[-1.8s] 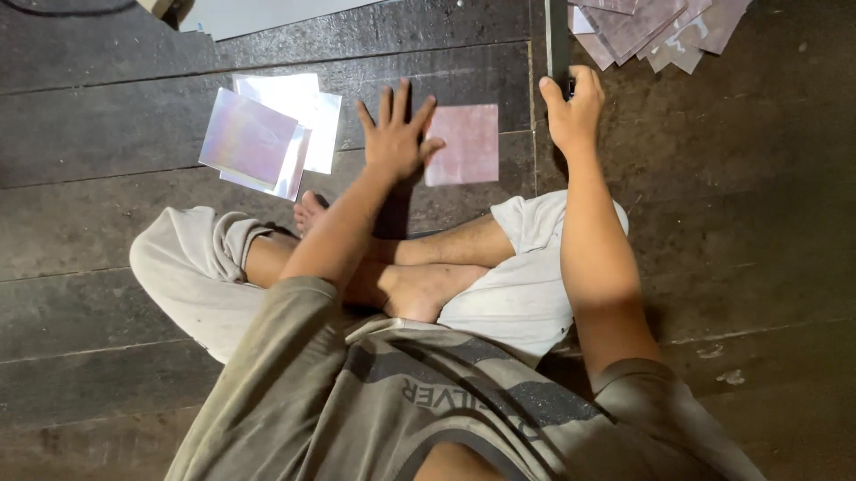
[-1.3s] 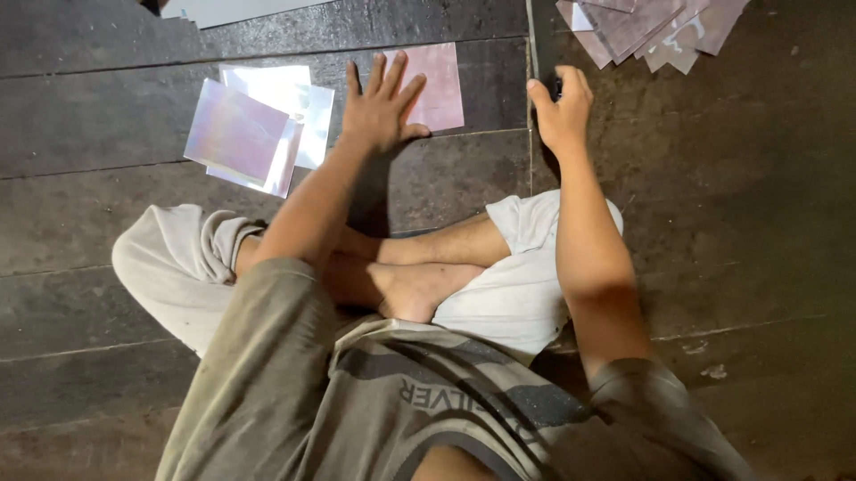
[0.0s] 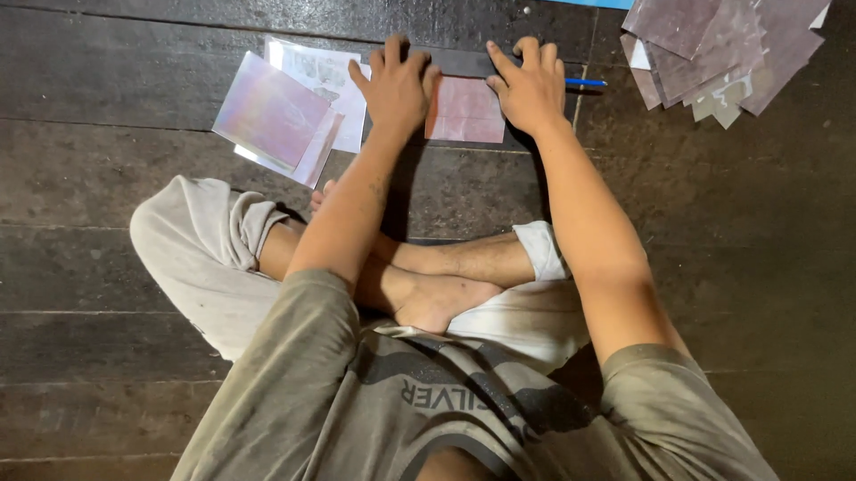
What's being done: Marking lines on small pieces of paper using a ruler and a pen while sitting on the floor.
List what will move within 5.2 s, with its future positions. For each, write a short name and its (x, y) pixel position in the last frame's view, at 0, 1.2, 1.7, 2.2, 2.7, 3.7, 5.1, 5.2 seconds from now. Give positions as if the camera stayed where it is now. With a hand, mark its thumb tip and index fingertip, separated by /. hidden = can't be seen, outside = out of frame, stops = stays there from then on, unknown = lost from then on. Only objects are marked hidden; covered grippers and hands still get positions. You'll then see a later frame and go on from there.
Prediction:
dark metal ruler: (479, 64) (482, 70) (480, 99) (484, 204) (484, 204) (503, 180) (551, 122) (550, 120)
blue pen: (568, 81) (500, 93) (600, 143) (513, 133) (528, 175) (542, 189) (570, 130) (569, 131)
pink glossy square sheet: (467, 102) (467, 102) (467, 102) (462, 109) (486, 120) (727, 62) stops
iridescent pink square sheet: (273, 111) (273, 111) (273, 111) (273, 111) (273, 111) (297, 141) (475, 113) (477, 113)
left hand: (439, 76)/(413, 50) (429, 67)/(412, 50) (435, 93)/(436, 91) (454, 129)/(428, 101) (438, 131)/(429, 97) (289, 136)/(238, 101) (443, 152)/(446, 103) (444, 150)/(446, 100)
right hand: (550, 58)/(555, 38) (496, 87)/(505, 96) (593, 141)/(590, 123) (496, 144)/(507, 114) (516, 140)/(522, 131) (481, 201)/(490, 175) (542, 135)/(562, 121) (541, 135)/(560, 120)

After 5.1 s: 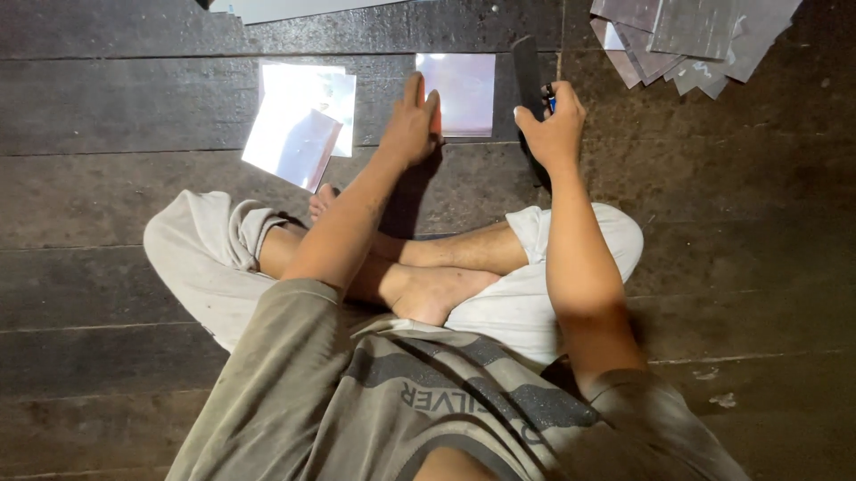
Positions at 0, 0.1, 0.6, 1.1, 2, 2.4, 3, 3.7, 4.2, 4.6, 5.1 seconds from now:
dark metal ruler: (531, 96) (529, 95) (469, 85) (469, 63) (482, 58) (477, 60) (477, 63) (475, 65) (501, 137) (546, 103) (554, 91)
blue pen: (551, 103) (550, 104) (536, 99) (525, 77) (528, 65) (453, 86) (453, 88) (559, 98) (571, 151) (601, 159) (576, 120)
iridescent pink square sheet: (455, 94) (456, 93) (458, 96) (459, 99) (455, 99) (455, 99) (455, 99) (455, 99) (455, 99) (453, 125) (466, 116)
left hand: (434, 140)/(433, 92) (435, 138)/(432, 88) (445, 139)/(416, 83) (447, 137)/(427, 90) (428, 67)/(416, 50) (428, 68)/(413, 52) (428, 68)/(413, 54) (429, 74)/(418, 50) (458, 171)/(461, 149) (437, 144)/(441, 106) (463, 154)/(438, 114)
right hand: (524, 110)/(542, 95) (522, 111)/(540, 94) (470, 95)/(471, 70) (456, 74)/(454, 54) (532, 34)/(519, 45) (457, 81)/(459, 87) (446, 87)/(453, 87) (556, 93)/(562, 96) (518, 144)/(509, 121) (561, 131)/(574, 108) (552, 124)/(571, 100)

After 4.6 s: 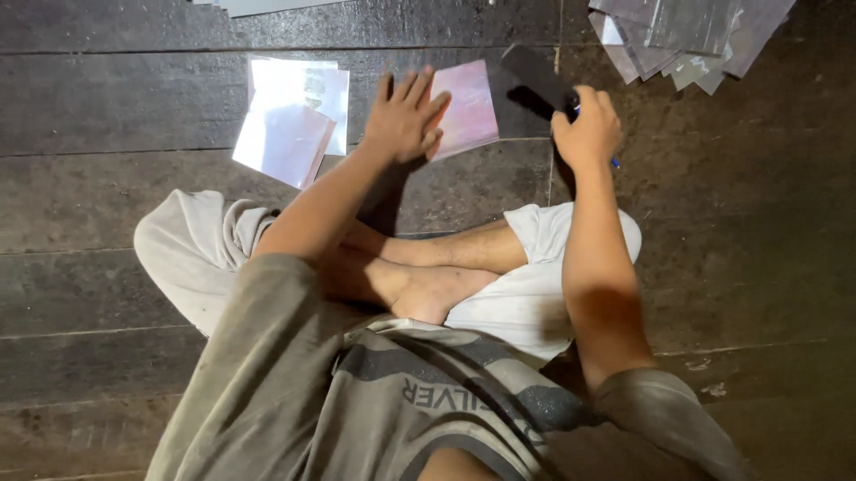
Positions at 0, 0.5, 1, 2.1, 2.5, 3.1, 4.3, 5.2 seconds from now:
dark metal ruler: (548, 88) (556, 75) (550, 63) (480, 73) (472, 63) (474, 53) (480, 48) (495, 106)
blue pen: (602, 144) (578, 105) (573, 101) (551, 97) (540, 83) (543, 79) (485, 69) (590, 136)
iridescent pink square sheet: (456, 110) (469, 100) (480, 94) (466, 85) (461, 83) stops
left hand: (440, 128)/(444, 90) (465, 139)/(441, 98) (492, 122)/(461, 82) (483, 106)/(423, 53) (481, 103)/(425, 55) (443, 64)/(428, 41) (428, 48)/(415, 36) (460, 99)/(456, 78)
right hand: (562, 116)/(576, 94) (554, 109)/(574, 84) (549, 104)/(569, 77) (499, 89)/(497, 63) (487, 62)/(487, 49) (477, 61)/(488, 41) (479, 66)/(486, 73) (538, 126)/(538, 95)

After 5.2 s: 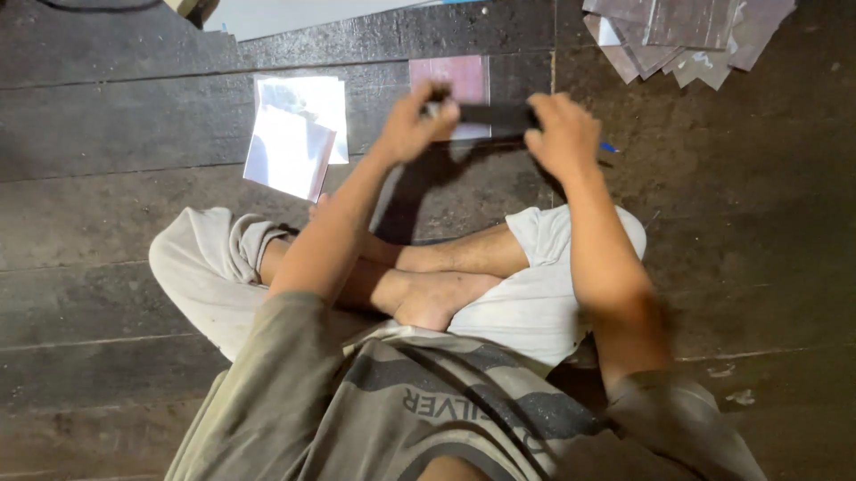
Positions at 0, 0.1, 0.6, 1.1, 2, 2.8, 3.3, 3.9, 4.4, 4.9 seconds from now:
dark metal ruler: (492, 116) (531, 92) (551, 73) (556, 70) (553, 70) (549, 69) (543, 73) (474, 87) (450, 68) (451, 58)
blue pen: (591, 140) (607, 142) (578, 96) (582, 97) (579, 99) (576, 100) (572, 102) (561, 112) (532, 80) (536, 76)
iridescent pink square sheet: (451, 94) (454, 97) (454, 100) (457, 102) (434, 115) (429, 97) (437, 104) (440, 97) stops
left hand: (455, 112)/(451, 91) (452, 103)/(436, 55) (447, 139)/(438, 79) (454, 127)/(435, 45) (438, 162)/(403, 112) (427, 136)/(407, 105) (445, 140)/(424, 99) (453, 127)/(398, 92) (458, 128)/(402, 94) (409, 62)/(396, 55)
right hand: (537, 133)/(535, 102) (559, 118)/(561, 93) (554, 111)/(572, 82) (553, 108)/(574, 82) (549, 111)/(569, 85) (545, 111)/(565, 82) (540, 112)/(561, 82) (492, 110)/(491, 69) (468, 82)/(457, 59) (471, 72)/(460, 43)

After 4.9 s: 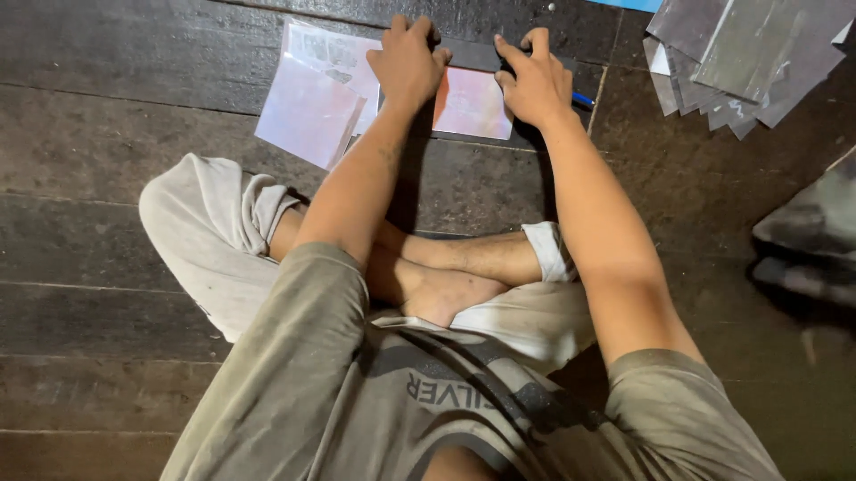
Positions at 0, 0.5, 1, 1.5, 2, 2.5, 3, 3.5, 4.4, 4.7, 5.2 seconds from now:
dark metal ruler: (487, 57) (501, 58) (496, 56) (496, 56) (498, 72) (524, 136) (573, 91) (564, 87) (484, 82) (467, 60) (484, 60)
blue pen: (570, 94) (486, 82) (476, 86) (519, 89) (592, 129) (599, 176) (583, 129) (577, 124) (561, 122) (549, 96) (548, 18)
iridescent pink square sheet: (475, 95) (475, 95) (475, 95) (475, 95) (475, 95) (475, 95) (475, 135) (463, 100) (471, 94) (468, 99) (465, 103)
left hand: (442, 52)/(429, 42) (443, 55)/(427, 37) (438, 53)/(423, 34) (438, 52)/(426, 33) (447, 81)/(431, 42) (479, 129)/(480, 118) (453, 166)/(438, 127) (475, 143)/(461, 81) (472, 131)/(439, 77) (470, 132)/(439, 74) (436, 60)/(427, 42)
right hand: (504, 76)/(499, 43) (485, 77)/(495, 81) (481, 91)/(494, 99) (527, 89)/(540, 102) (613, 124)/(623, 116) (537, 144)/(544, 125) (551, 131)/(575, 112) (547, 131)/(575, 105) (495, 103)/(499, 74) (485, 80)/(487, 50) (519, 41)/(517, 24)

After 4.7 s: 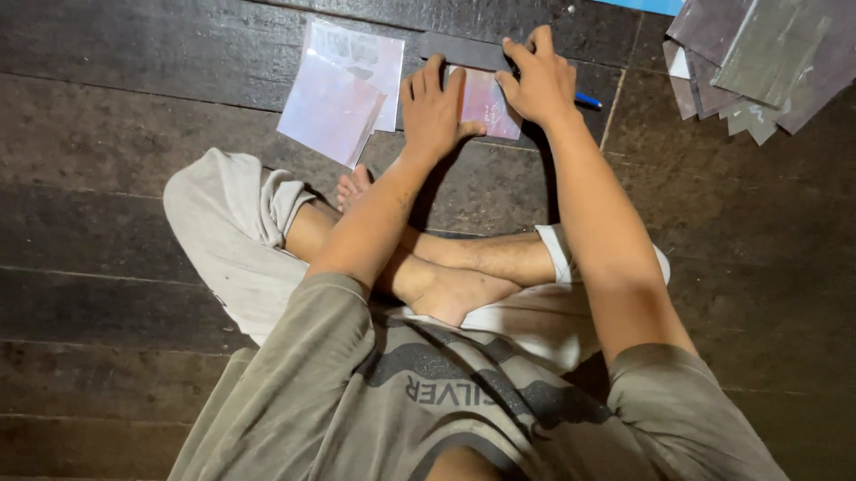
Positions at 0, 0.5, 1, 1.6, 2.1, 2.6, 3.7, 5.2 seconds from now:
dark metal ruler: (487, 56) (505, 57) (495, 58) (496, 64) (509, 159) (511, 177) (511, 177) (574, 103)
blue pen: (570, 95) (573, 14) (487, 74) (595, 108) (604, 138) (561, 118) (569, 135) (618, 140)
iridescent pink square sheet: (486, 96) (483, 100) (483, 100) (483, 100) (483, 100) (480, 108) (527, 116) (688, 57)
shiny lilac square sheet: (330, 112) (330, 112) (330, 112) (330, 112) (330, 112) (330, 112) (330, 112) (444, 100)
left hand: (486, 129)/(457, 69) (454, 53)/(446, 35) (447, 54)/(437, 35) (450, 58)/(437, 32) (466, 180)/(454, 146) (467, 137)/(452, 69) (493, 110)/(465, 80) (422, 94)/(407, 40)
right hand: (504, 76)/(507, 45) (541, 38)/(540, 20) (484, 73)/(499, 79) (598, 103)/(606, 111) (607, 132)/(610, 122) (518, 147)/(526, 119) (552, 125)/(568, 118) (582, 145)/(602, 130)

